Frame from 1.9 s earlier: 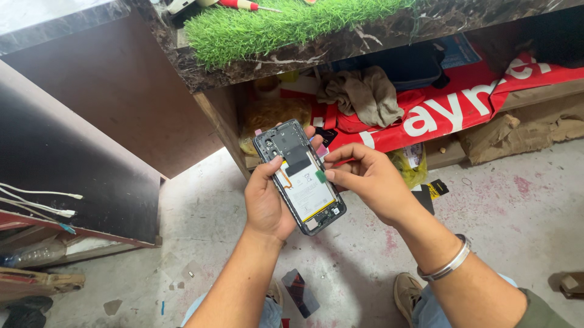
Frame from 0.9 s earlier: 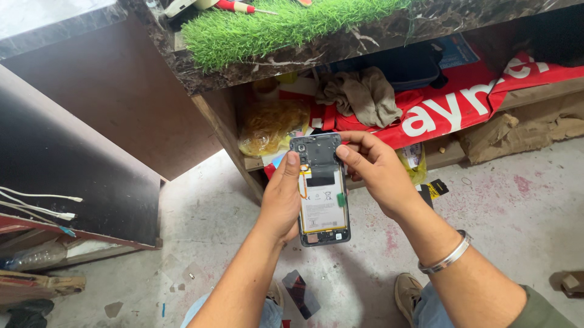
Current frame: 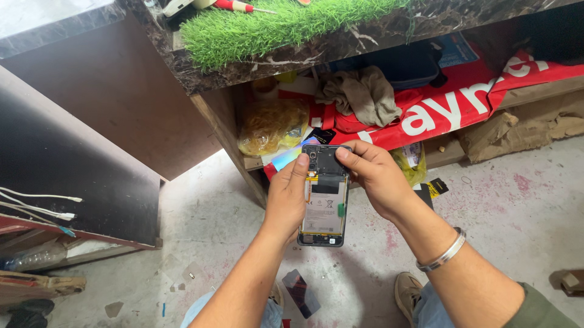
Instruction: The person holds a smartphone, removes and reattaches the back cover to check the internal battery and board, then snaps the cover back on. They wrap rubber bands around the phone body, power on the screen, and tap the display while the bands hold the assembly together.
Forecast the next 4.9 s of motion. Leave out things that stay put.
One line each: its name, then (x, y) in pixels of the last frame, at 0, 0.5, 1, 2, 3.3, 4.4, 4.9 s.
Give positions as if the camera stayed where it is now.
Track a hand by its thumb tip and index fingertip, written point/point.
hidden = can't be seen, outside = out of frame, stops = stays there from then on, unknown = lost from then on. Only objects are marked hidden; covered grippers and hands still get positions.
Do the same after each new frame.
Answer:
black Oppo smartphone: (325, 195) (332, 202) (339, 211) (316, 185) (300, 174) (323, 188) (314, 181)
left hand: (300, 156)/(325, 164) (324, 166)/(332, 181) (331, 174)/(337, 190) (287, 154)/(313, 153) (268, 148)/(291, 145) (295, 157)/(319, 159) (283, 154)/(308, 153)
right hand: (343, 151)/(334, 158) (344, 152)/(330, 155) (337, 157)/(329, 166) (339, 160)/(326, 152) (335, 164)/(322, 154) (340, 158)/(336, 149) (340, 154)/(330, 158)

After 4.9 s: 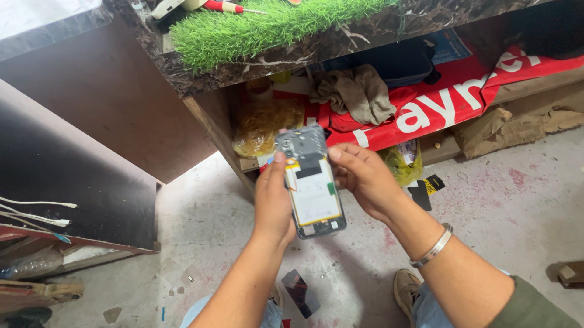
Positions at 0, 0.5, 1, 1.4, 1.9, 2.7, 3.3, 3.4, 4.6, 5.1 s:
black Oppo smartphone: (310, 181) (270, 164) (276, 162) (260, 167) (265, 169) (303, 170) (320, 168) (326, 172) (332, 165) (338, 163)
left hand: (278, 155)/(304, 153) (229, 154)/(247, 137) (220, 155)/(266, 125) (237, 158)/(248, 144) (257, 153)/(240, 148) (291, 159)/(279, 141) (313, 171)/(302, 158) (319, 176)/(309, 161) (325, 178)/(312, 146) (316, 173)/(317, 161)
right hand: (335, 153)/(325, 157) (304, 205)/(298, 190) (316, 199)/(300, 187) (311, 192)/(303, 200) (311, 185)/(304, 170) (328, 161)/(325, 138) (325, 172)/(331, 143) (328, 174)/(327, 147) (350, 154)/(348, 138) (350, 159)/(351, 129)

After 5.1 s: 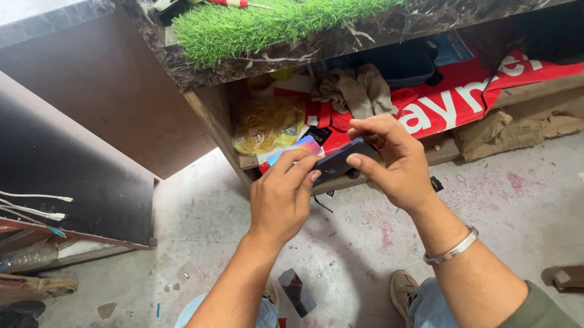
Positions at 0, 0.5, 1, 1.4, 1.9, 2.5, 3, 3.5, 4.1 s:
black Oppo smartphone: (339, 162) (337, 156) (336, 153) (333, 156) (341, 188) (307, 159) (304, 164) stops
left hand: (317, 171)/(319, 159) (315, 171)/(302, 145) (305, 167)/(303, 152) (297, 164)/(298, 149) (337, 193)/(338, 169) (295, 159)/(283, 137) (272, 150)/(273, 136) (277, 149)/(277, 133) (277, 149)/(278, 135)
right hand: (352, 158)/(354, 129) (373, 141)/(375, 124) (376, 141)/(379, 123) (371, 138)/(373, 122) (339, 174)/(333, 153) (324, 169)/(329, 140) (322, 174)/(321, 148) stops

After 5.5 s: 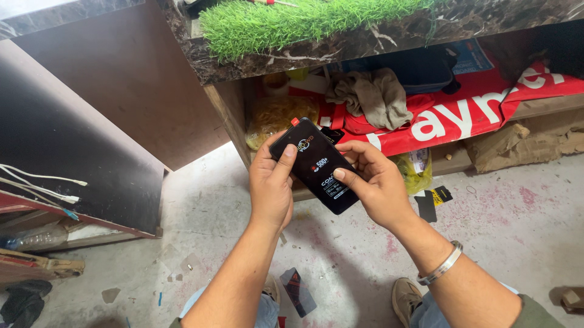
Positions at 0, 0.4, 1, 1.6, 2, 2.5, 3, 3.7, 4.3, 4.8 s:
black Oppo smartphone: (317, 165) (317, 165) (316, 165) (317, 165) (316, 165) (316, 165) (316, 165) (316, 165) (326, 154) (325, 151)
left hand: (290, 147)/(291, 133) (290, 147)/(291, 133) (290, 147)/(291, 132) (289, 147)/(292, 133) (289, 147)/(291, 133) (290, 146)/(291, 132) (290, 146)/(291, 132) (290, 146)/(291, 132) (299, 149)/(291, 127) (323, 161)/(324, 146)

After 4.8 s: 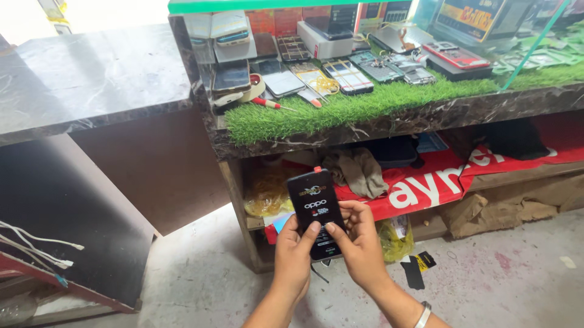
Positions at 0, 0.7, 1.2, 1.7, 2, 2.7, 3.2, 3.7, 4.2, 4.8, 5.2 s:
black Oppo smartphone: (318, 214) (294, 205) (293, 203) (325, 218) (311, 214) (338, 234) (298, 210) (240, 201) (341, 240) stops
yellow rubber band: hidden hidden (338, 104) (356, 216) (349, 220) (380, 206) (312, 213) (266, 211) (371, 234) (366, 222) (363, 223)
left hand: (316, 222)/(316, 210) (289, 212)/(288, 193) (288, 209)/(289, 189) (317, 224)/(320, 208) (302, 222)/(309, 201) (332, 237)/(336, 228) (297, 219)/(294, 199) (235, 211)/(234, 190) (323, 252)/(322, 235) (320, 251)/(325, 236) (319, 250)/(322, 236)
right hand: (328, 225)/(337, 202) (330, 77)/(336, 75) (340, 101)/(340, 107) (351, 217)/(349, 221) (372, 215)/(366, 223) (372, 228)/(371, 185) (324, 279)/(317, 262) (369, 235)/(370, 263) (399, 229)/(324, 226) (378, 228)/(359, 217) (371, 228)/(358, 219)

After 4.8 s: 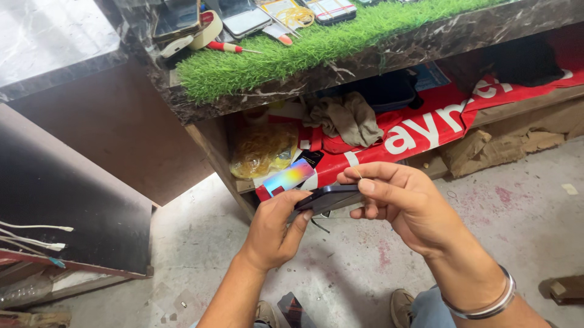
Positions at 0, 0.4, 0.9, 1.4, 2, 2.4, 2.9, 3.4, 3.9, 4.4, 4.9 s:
black Oppo smartphone: (330, 198) (329, 197) (313, 188) (287, 173) (341, 241) (307, 201) (299, 189) (294, 186) (285, 185) (306, 197) (319, 214)
yellow rubber band: (356, 178) (353, 179) (331, 183) (300, 166) (328, 236) (292, 203) (284, 193) (279, 192) (270, 192) (290, 200) (302, 212)
yellow rubber band: hidden hidden hidden hidden hidden hidden (319, 3) outside (311, 98) (329, 182) hidden
left hand: (308, 213)/(312, 196) (308, 211)/(310, 196) (305, 200)/(308, 188) (286, 183)/(282, 163) (319, 219)/(346, 209) (301, 188)/(333, 190) (292, 186)/(310, 162) (289, 181)/(300, 163) (281, 183)/(293, 152) (303, 193)/(319, 168) (313, 206)/(333, 185)
right hand: (368, 183)/(349, 172) (362, 183)/(348, 175) (382, 155)/(364, 154) (313, 205)/(311, 194) (356, 218)/(355, 209) (317, 47)/(311, 34) outside outside (326, 102)/(324, 102) (333, 184)/(327, 182) (345, 173)/(336, 177)

